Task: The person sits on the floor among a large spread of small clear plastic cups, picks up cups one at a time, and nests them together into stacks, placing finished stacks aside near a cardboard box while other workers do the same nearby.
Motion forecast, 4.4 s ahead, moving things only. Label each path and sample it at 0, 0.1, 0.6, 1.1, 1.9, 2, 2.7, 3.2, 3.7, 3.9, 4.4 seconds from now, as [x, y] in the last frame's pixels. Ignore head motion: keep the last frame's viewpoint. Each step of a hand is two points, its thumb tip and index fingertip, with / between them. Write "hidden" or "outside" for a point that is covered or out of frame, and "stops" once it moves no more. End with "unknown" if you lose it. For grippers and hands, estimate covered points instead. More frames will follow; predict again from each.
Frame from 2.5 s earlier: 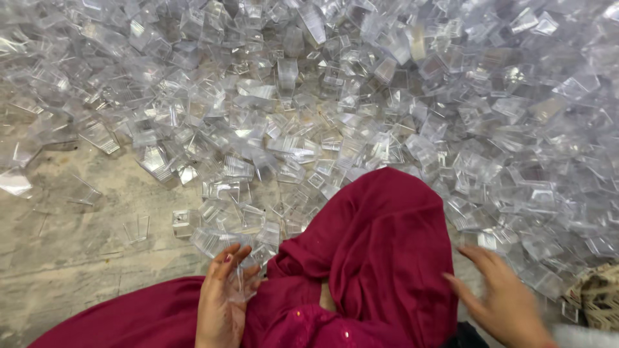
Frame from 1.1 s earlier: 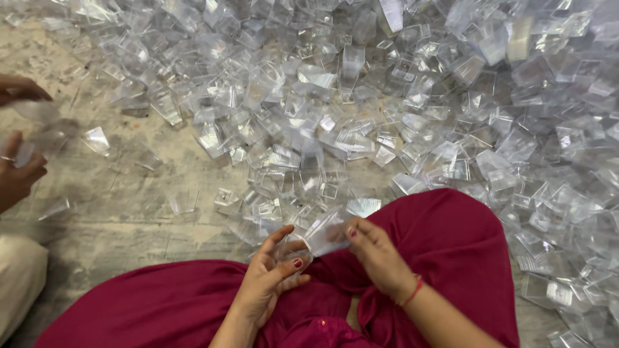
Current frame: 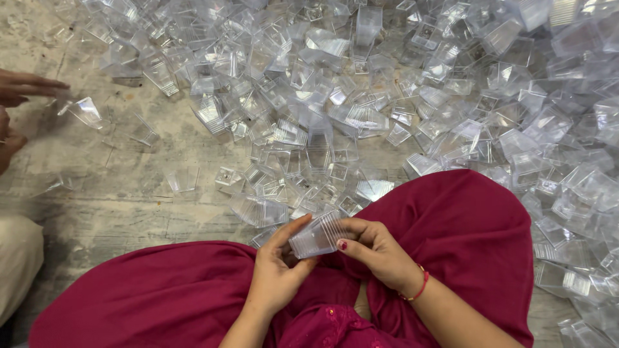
stack of clear plastic cups: [293, 251] [295, 251] [297, 247] [304, 247] [301, 246] [303, 246] [272, 249] outside outside outside outside
stack of clear plastic cups: [319, 235] [318, 237] [324, 234] [319, 243] [317, 244] [316, 247] [363, 242] [362, 219] [365, 212] [366, 211] [346, 203]
left hand: [317, 258]/[309, 218] [317, 258]/[308, 217] [312, 243]/[307, 218] [317, 245]/[310, 223] [312, 243]/[309, 219] [315, 243]/[310, 221] [254, 221]/[284, 214] outside/[144, 302] outside outside outside
right hand: [341, 243]/[324, 230] [339, 243]/[322, 231] [342, 233]/[327, 229] [334, 246]/[318, 242] [333, 247]/[317, 243] [331, 250]/[315, 245] [363, 211]/[353, 214] [363, 194]/[355, 194] [366, 188]/[360, 192] [368, 187]/[363, 192] [364, 196]/[347, 183]

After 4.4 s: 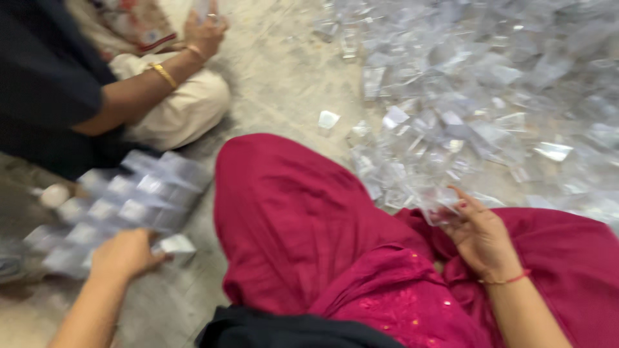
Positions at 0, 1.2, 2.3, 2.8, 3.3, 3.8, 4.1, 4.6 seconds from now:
stack of clear plastic cups: [440, 205] [392, 196] [396, 192] [394, 189] [395, 193] stops
clear plastic cup: hidden hidden hidden [424, 192] [442, 174] [432, 184] [415, 196] hidden
left hand: [169, 253]/[154, 236] [400, 193]/[402, 185] [411, 199]/[409, 175] [408, 199]/[408, 175] [415, 199]/[405, 173] [416, 200]/[405, 173] [413, 200]/[410, 178] [409, 197]/[412, 185]
right hand: [463, 205]/[450, 190] [464, 190]/[469, 178] [420, 214]/[409, 209] [440, 202]/[428, 202] [462, 187]/[449, 186] [454, 191]/[443, 191] [426, 201]/[419, 209] [413, 195]/[409, 204]

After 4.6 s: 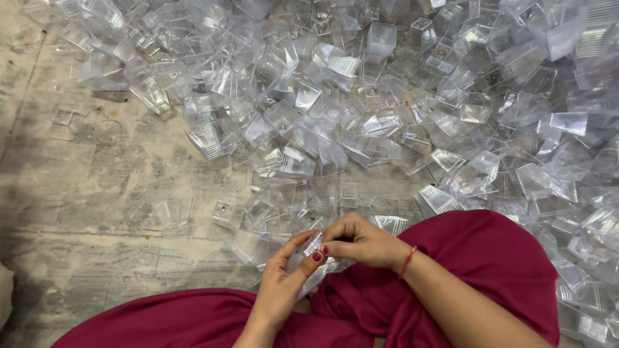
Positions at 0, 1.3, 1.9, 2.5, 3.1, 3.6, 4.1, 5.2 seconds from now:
stack of clear plastic cups: [308, 261] [321, 264] [311, 264] [314, 261] [314, 270] [319, 284] [298, 273] [297, 264]
short stack of clear plastic cups: hidden hidden hidden hidden hidden hidden [351, 144] [337, 170]
left hand: [322, 259]/[319, 233] [337, 277]/[327, 236] [333, 275]/[314, 226] [330, 276]/[321, 232] [322, 268]/[313, 240] [321, 269]/[321, 241] [284, 248]/[302, 239] [302, 247]/[303, 227]
right hand: [325, 251]/[326, 261] [359, 269]/[350, 260] [373, 244]/[369, 231] [354, 262]/[354, 252] [402, 227]/[386, 208] [344, 268]/[321, 254] [359, 148]/[375, 138] [357, 156]/[350, 155]

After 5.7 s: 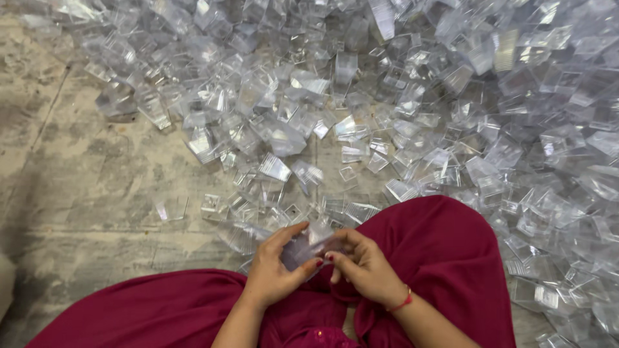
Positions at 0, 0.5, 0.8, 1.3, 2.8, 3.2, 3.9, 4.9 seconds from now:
stack of clear plastic cups: [298, 253] [291, 248] [287, 246] [294, 247] outside outside hidden hidden
short stack of clear plastic cups: [317, 239] [312, 229] [319, 227] [307, 233] [348, 216] [353, 210] [302, 233] [293, 238]
left hand: [315, 263]/[303, 225] [310, 250]/[298, 220] [308, 249]/[293, 219] [313, 251]/[297, 220] outside outside [192, 295]/[185, 280] [302, 241]/[295, 219]
right hand: [331, 255]/[324, 245] [331, 246]/[322, 241] [337, 243]/[330, 239] [330, 251]/[318, 247] [353, 182]/[339, 192] [356, 177]/[343, 190] [322, 224]/[313, 224] [318, 243]/[314, 242]

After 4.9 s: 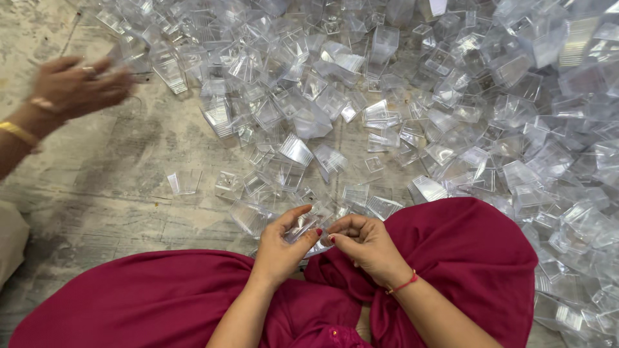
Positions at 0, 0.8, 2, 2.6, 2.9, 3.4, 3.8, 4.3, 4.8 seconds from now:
short stack of clear plastic cups: [309, 230] [299, 241] outside outside outside hidden hidden hidden hidden
short stack of ribbed clear cups: [330, 161] [330, 161] [330, 161] [330, 161] [330, 161] [330, 161] [330, 161] [309, 174] [318, 205]
left hand: [318, 232]/[311, 208] [293, 216]/[307, 204] outside outside outside [289, 217]/[281, 195] [297, 203]/[290, 191] [279, 187]/[301, 192] [317, 219]/[313, 190]
right hand: [334, 237]/[329, 234] [360, 205]/[319, 214] [359, 192]/[343, 188] [357, 198]/[341, 192] [353, 207]/[339, 199] [335, 232]/[323, 221] [344, 183]/[347, 172] [336, 186]/[328, 180] [340, 208]/[324, 206]

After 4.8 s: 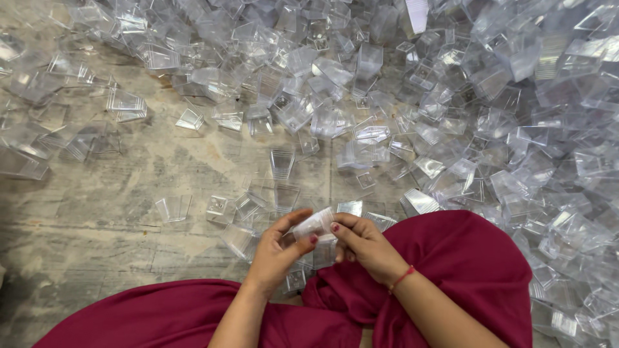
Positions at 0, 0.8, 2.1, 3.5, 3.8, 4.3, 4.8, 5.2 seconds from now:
short stack of ribbed clear cups: [313, 227] [295, 227] [304, 232] [296, 245] [295, 249] [299, 250] [298, 245] [290, 243]
clear plastic cup: hidden hidden hidden [312, 212] [319, 207] [328, 208] hidden hidden
left hand: [312, 240]/[307, 210] [308, 236]/[300, 211] [309, 237]/[312, 218] [298, 229]/[293, 215] [297, 231]/[290, 215] [304, 236]/[297, 211] [296, 226]/[296, 213] [282, 222]/[290, 214]
right hand: [335, 226]/[319, 225] [318, 241]/[312, 236] [332, 228]/[318, 232] [321, 214]/[321, 211] [324, 211]/[324, 207] [349, 208]/[340, 204] [326, 208]/[331, 194] [319, 206]/[325, 180]

